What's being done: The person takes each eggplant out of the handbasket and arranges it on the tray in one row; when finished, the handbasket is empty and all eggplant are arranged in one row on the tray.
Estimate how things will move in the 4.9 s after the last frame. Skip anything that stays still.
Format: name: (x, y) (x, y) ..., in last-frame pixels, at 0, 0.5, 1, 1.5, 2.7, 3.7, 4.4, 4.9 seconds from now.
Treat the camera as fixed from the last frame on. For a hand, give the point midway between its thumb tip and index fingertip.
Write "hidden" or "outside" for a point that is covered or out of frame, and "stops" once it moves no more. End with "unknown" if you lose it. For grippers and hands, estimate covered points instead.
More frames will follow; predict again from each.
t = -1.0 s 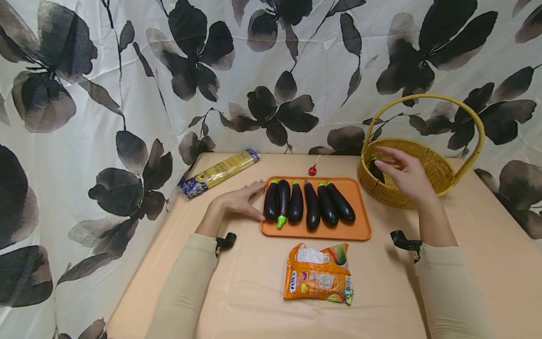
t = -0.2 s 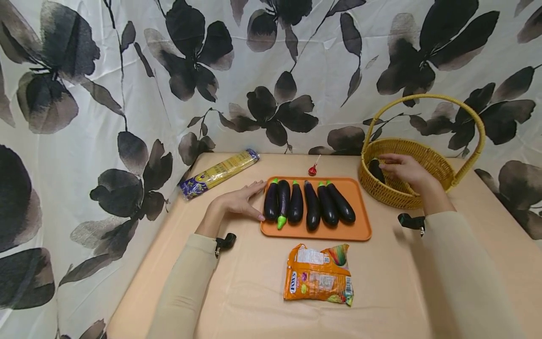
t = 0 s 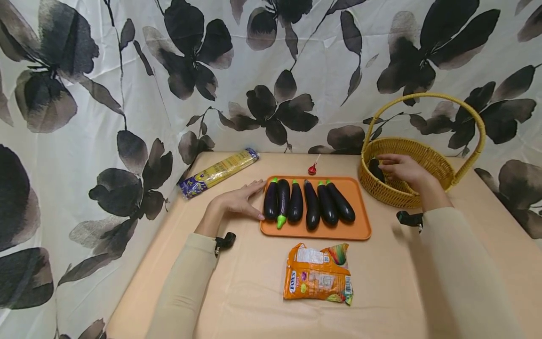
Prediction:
dark purple eggplant with green stem: (376, 169) (377, 172) (377, 171) (377, 170) (378, 157) (360, 181) (353, 193) (356, 200)
right hand: (379, 161) (375, 165) (376, 165) (376, 162) (379, 151) (355, 178) (346, 189) (349, 194)

